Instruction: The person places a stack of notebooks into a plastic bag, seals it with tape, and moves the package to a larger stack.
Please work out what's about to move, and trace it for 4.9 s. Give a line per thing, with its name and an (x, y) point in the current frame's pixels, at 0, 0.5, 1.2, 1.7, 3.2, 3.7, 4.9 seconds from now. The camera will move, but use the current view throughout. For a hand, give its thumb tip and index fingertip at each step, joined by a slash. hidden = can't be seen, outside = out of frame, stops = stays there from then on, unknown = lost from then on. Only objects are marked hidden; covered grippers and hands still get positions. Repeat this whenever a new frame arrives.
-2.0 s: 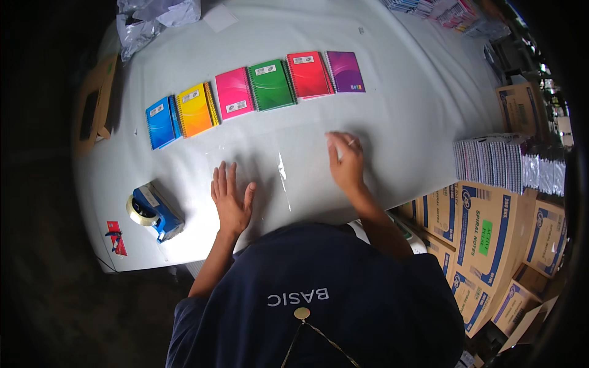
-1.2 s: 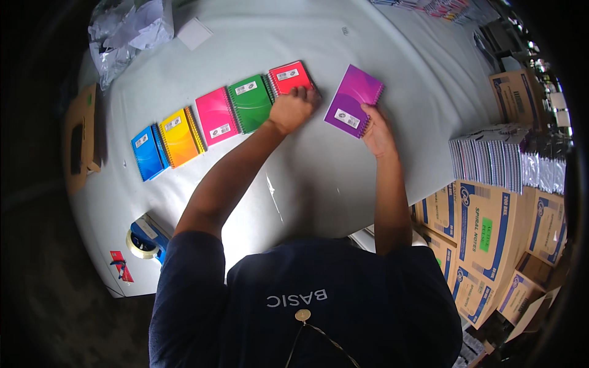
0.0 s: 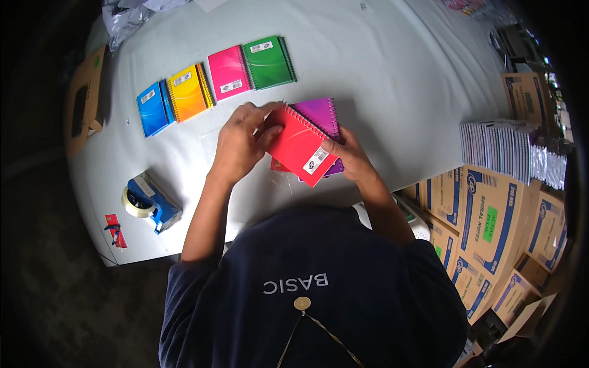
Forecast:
purple spiral notebook: (320, 124) (353, 83) (345, 129) (374, 116) hidden hidden hidden
red spiral notebook: (300, 144) (317, 124) (330, 131) (363, 125) (313, 110) (307, 123) hidden
red spiral notebook: (285, 164) (285, 164) (285, 164) (285, 164) (336, 119) (333, 129) (355, 136)
green spiral notebook: (268, 63) (268, 63) (268, 63) (268, 63) (266, 59) (294, 65) (326, 119)
left hand: (284, 145)/(284, 106) (282, 114)/(278, 115) (308, 155)/(303, 135) (285, 139)/(278, 125) (280, 81)/(279, 65) (253, 55)/(267, 57) (289, 125)/(285, 129)
right hand: (319, 144)/(311, 128) (353, 117)/(350, 98) (340, 134)/(334, 119) (367, 129)/(369, 115) (347, 114)/(336, 105) (344, 115)/(327, 112) (339, 129)/(330, 117)

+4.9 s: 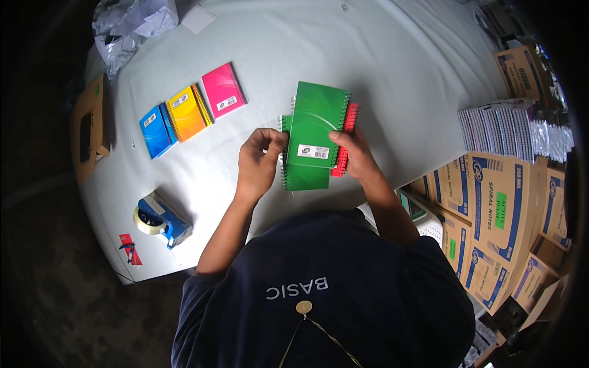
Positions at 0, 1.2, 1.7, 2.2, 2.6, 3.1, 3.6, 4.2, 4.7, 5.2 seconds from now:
green spiral notebook: (318, 125) hidden (304, 124) (321, 149) (304, 150) (307, 152) (301, 147) hidden hidden hidden
pink spiral notebook: (224, 90) (224, 90) (217, 86) (298, 134) (287, 131) (290, 134) hidden hidden hidden hidden
yellow spiral notebooks: (189, 112) (189, 112) (189, 112) (189, 112) (186, 111) (182, 109) (271, 112) hidden hidden (283, 125)
left hand: (282, 135)/(280, 139) (300, 153)/(289, 130) (258, 84)/(234, 79) (265, 132)/(285, 125) (201, 128)/(195, 112) (207, 111)/(192, 108) (276, 144)/(275, 122) (276, 150)/(263, 113) (287, 140)/(271, 114) (242, 116)/(231, 106)
right hand: (332, 133)/(322, 122) (297, 153)/(304, 125) (309, 125)/(303, 115) (316, 117)/(300, 119) (298, 124)/(288, 120) (302, 127)/(293, 122) (304, 119)/(290, 110) (276, 157)/(286, 107) (277, 149)/(288, 109) (292, 124)/(283, 107)

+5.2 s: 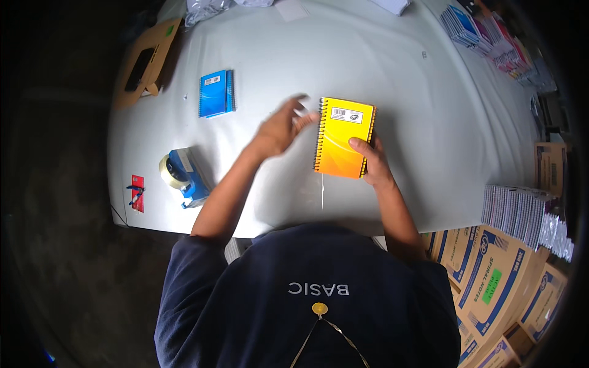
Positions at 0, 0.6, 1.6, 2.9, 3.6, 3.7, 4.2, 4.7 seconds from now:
blue spiral notebooks: (216, 94) (244, 76) (328, 176) (316, 165) (318, 166) (318, 165) (322, 167) (323, 166)
clear plastic wrap: (322, 184) (322, 184) (322, 184) (322, 166) (321, 169) stops
left hand: (307, 115)/(297, 102) (232, 79)/(230, 72) (329, 197)/(316, 154) (318, 187)/(313, 182) (323, 184)/(311, 183) (323, 185)/(311, 183) (327, 187)/(313, 183) (310, 149)/(290, 130)
right hand: (351, 140)/(347, 122) (343, 147)/(346, 134) (318, 199)/(341, 153) (340, 143)/(339, 119) (352, 160)/(346, 142) (352, 160)/(346, 141) (350, 159)/(347, 140) (354, 167)/(358, 144)

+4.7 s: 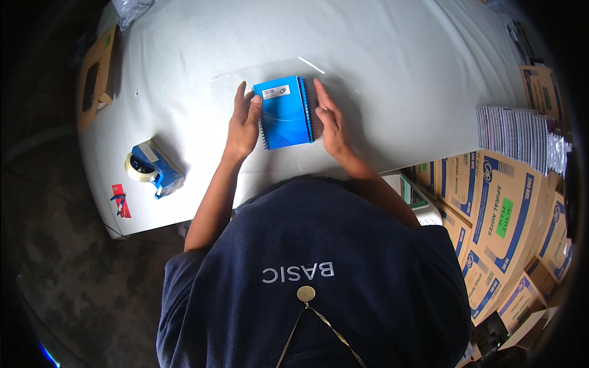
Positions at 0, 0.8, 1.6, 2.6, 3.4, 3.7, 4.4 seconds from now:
blue spiral notebooks: (283, 112) (287, 111) (287, 111) (285, 113) (279, 105) (283, 103) (296, 108)
clear plastic wrap: (285, 116) (285, 116) (291, 115) (288, 120) (280, 110) (288, 115) (300, 117)
left hand: (262, 97)/(241, 86) (250, 102)/(218, 95) (255, 128)/(250, 132) (261, 89)/(256, 65) (271, 117)/(261, 92) (280, 115)/(272, 86) (184, 175)/(171, 168)
right hand: (317, 106)/(317, 81) (327, 104)/(349, 82) (323, 110)/(330, 113) (287, 119)/(293, 116) (281, 119)/(288, 118) (283, 118)/(283, 108) (307, 119)/(297, 110)

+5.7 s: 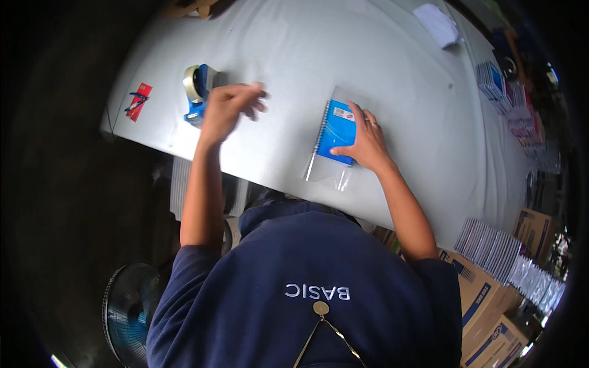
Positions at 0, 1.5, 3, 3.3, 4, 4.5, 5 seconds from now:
blue spiral notebooks: (338, 132) (343, 120) (342, 124) (344, 123) (333, 121) stops
clear plastic wrap: (337, 138) (342, 122) (339, 127) (342, 127) (333, 121) stops
left hand: (252, 90)/(255, 98) (340, 115)/(337, 74) (180, 129)/(191, 128) (199, 93)/(210, 100) (319, 145)/(311, 157) (329, 123)/(329, 99) (306, 139)/(299, 82)
right hand: (336, 152)/(353, 103) (339, 138)/(342, 118) (346, 132)/(356, 120) (343, 132)/(355, 120) (330, 135)/(339, 99) (335, 137)/(345, 108) (328, 160)/(370, 112)

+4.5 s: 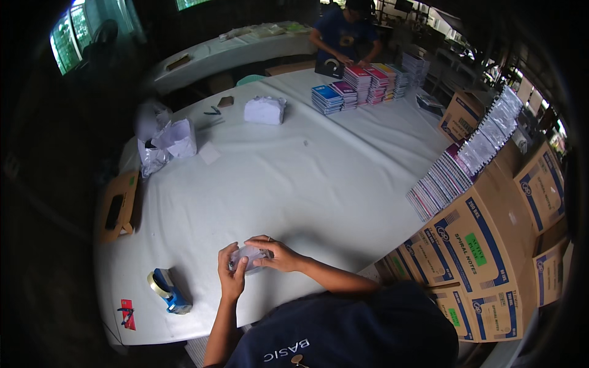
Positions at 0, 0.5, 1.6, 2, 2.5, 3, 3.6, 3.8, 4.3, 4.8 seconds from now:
blue spiral notebooks: (248, 259) (248, 255) (246, 251) (249, 251) (246, 254) (247, 255) (244, 254) (245, 260) (244, 258) (456, 106)
clear plastic wrap: (248, 259) (248, 255) (245, 249) (249, 251) (246, 254) (247, 255) (244, 254) (245, 260) (244, 258) (456, 106)
left hand: (245, 258)/(234, 244) (236, 279)/(211, 248) (244, 250)/(215, 233) (245, 250)/(245, 245) (222, 274)/(218, 265) (164, 307)/(171, 304) (229, 255)/(245, 265) (250, 265)/(257, 278) (248, 276)/(235, 272) (239, 278)/(237, 277)
right hand: (256, 262)/(247, 240) (266, 277)/(265, 227) (257, 266)/(245, 254) (255, 263)/(246, 255) (254, 259)/(250, 241) (256, 259)/(254, 249) (255, 262)/(252, 249) (255, 265)/(245, 252) (244, 266)/(233, 246) (448, 126)/(466, 94)

